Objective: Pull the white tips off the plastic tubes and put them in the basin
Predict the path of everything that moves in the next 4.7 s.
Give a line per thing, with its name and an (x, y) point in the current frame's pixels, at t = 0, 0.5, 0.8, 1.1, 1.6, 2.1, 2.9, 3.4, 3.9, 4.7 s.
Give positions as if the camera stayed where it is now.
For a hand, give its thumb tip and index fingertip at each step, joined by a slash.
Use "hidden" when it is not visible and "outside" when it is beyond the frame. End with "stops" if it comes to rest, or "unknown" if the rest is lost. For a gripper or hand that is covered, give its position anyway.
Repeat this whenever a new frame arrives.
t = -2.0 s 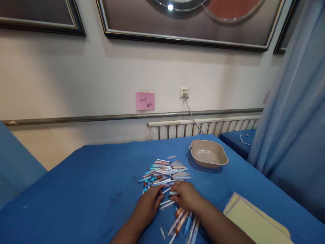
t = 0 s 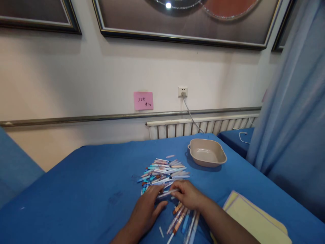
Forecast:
white and lilac patterned pen tube: (167, 194) (169, 194) (167, 195) (169, 194) (169, 195) (169, 192) (171, 189) (171, 183) hidden hidden
left hand: (165, 200)/(167, 189) (165, 200)/(167, 190) (165, 201)/(167, 192) (165, 200)/(168, 195) (166, 201)/(166, 193) (166, 201)/(166, 193) (160, 192)/(161, 197) (162, 196)/(163, 198) (157, 192)/(158, 194) (152, 201)/(155, 197)
right hand: (173, 194)/(171, 195) (172, 194)/(170, 196) (172, 195)/(169, 196) (172, 195)/(168, 195) (172, 195)/(169, 195) (172, 194)/(170, 194) (175, 191)/(173, 188) (177, 183)/(176, 182) (177, 197)/(176, 195) (179, 191)/(178, 183)

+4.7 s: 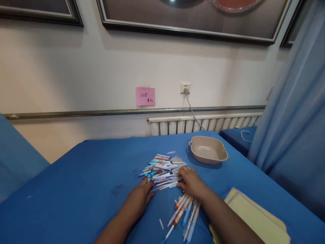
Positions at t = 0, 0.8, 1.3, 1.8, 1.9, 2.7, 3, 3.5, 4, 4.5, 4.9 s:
white and pink patterned pen tube: (177, 212) (183, 200) (171, 201) (167, 192) (167, 191) (169, 190) (168, 193) (170, 191) (171, 185) (174, 179) hidden
peach pen tube with brown grip: (181, 213) (184, 197) (179, 206) (172, 210) stops
left hand: (152, 194)/(155, 191) (178, 207)/(184, 199) (170, 207)/(170, 204) (166, 196)/(166, 195) (167, 195)/(166, 192) (168, 195)/(168, 194) (165, 190)/(165, 189) (169, 196)/(168, 191) (160, 187)/(159, 191) (162, 195)/(162, 196) (155, 194)/(157, 192)
right hand: (179, 186)/(178, 178) (181, 172)/(182, 175) (178, 187)/(179, 190) (171, 187)/(174, 194) (171, 188)/(174, 194) (170, 187)/(173, 193) (169, 191)/(172, 194) (170, 188)/(174, 193) (179, 180)/(181, 183) (181, 178)/(181, 180) (174, 192)/(174, 192)

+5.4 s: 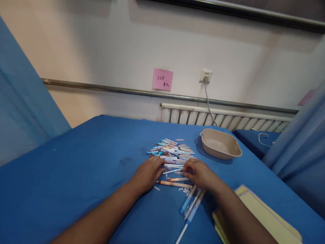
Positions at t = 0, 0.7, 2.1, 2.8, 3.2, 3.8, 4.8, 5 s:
pale blue pen tube: (179, 180) (174, 175) (177, 176) (176, 173) (181, 169) (175, 171) hidden hidden
left hand: (165, 170)/(168, 166) (170, 177)/(172, 177) (172, 176)/(168, 180) (170, 173)/(165, 179) (164, 168)/(163, 170) (168, 176)/(167, 176) (164, 173)/(165, 172) (164, 171)/(165, 172)
right hand: (187, 175)/(185, 173) (182, 178)/(179, 177) (179, 179)/(177, 177) (180, 176)/(178, 174) (189, 173)/(187, 170) (181, 175)/(179, 174) (180, 188)/(177, 183) (179, 186)/(176, 185)

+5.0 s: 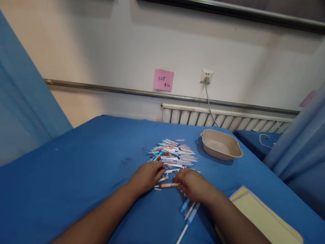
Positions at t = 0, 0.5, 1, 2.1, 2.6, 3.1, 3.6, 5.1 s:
peach pen tube with brown grip: (171, 185) (174, 175) (173, 176) (175, 177) (178, 175) (185, 173) hidden hidden
left hand: (164, 171)/(165, 172) (172, 178)/(173, 175) (174, 180)/(172, 176) (171, 175)/(167, 181) (173, 178)/(170, 177) (168, 175)/(168, 175) (175, 184)/(175, 180) (167, 175)/(164, 177)
right hand: (180, 186)/(176, 185) (178, 178)/(177, 179) (179, 180)/(178, 179) (177, 179)/(176, 179) (177, 178)/(177, 177) (187, 175)/(186, 173) (189, 171)/(187, 168) (177, 176)/(174, 176)

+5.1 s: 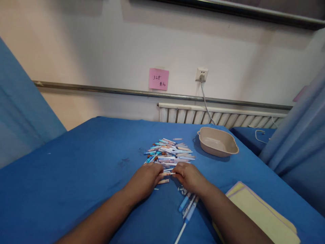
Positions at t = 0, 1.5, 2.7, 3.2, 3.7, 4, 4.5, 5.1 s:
pen tube with light blue grip: (185, 201) (173, 174) (172, 173) (174, 171) (182, 165) (172, 173) (172, 169) (170, 173)
left hand: (164, 175)/(162, 177) (166, 178)/(168, 178) (170, 179)/(167, 175) (167, 175)/(163, 181) (163, 174)/(164, 176) (166, 181)/(168, 179) (169, 183)/(169, 184) (160, 174)/(158, 179)
right hand: (174, 175)/(172, 176) (179, 171)/(178, 174) (174, 175)/(174, 176) (176, 174)/(175, 175) (184, 168)/(184, 168) (173, 175)/(175, 176) (173, 170)/(176, 172) (173, 175)/(174, 176)

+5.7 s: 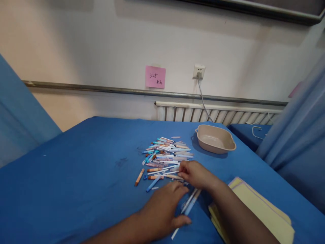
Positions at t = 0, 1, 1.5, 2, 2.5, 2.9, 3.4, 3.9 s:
pale patterned pen tube: (189, 201) (169, 170) (167, 173) (167, 174) (167, 174) (173, 171) (171, 174) hidden
blue and peach pen with white refill: (192, 203) (180, 192) stops
left hand: (188, 218)/(190, 191) (164, 173)/(164, 175) (168, 176)/(166, 175) (169, 178)/(165, 178) (168, 176)/(165, 179) (161, 169)/(160, 173) (166, 177)/(168, 177) (164, 174)/(166, 172)
right hand: (181, 175)/(181, 174) (175, 170)/(178, 176) (172, 174)/(173, 176) (172, 175)/(172, 175) (172, 173)/(173, 177) (182, 171)/(181, 171) (174, 176)/(173, 175) (180, 183)/(179, 179)

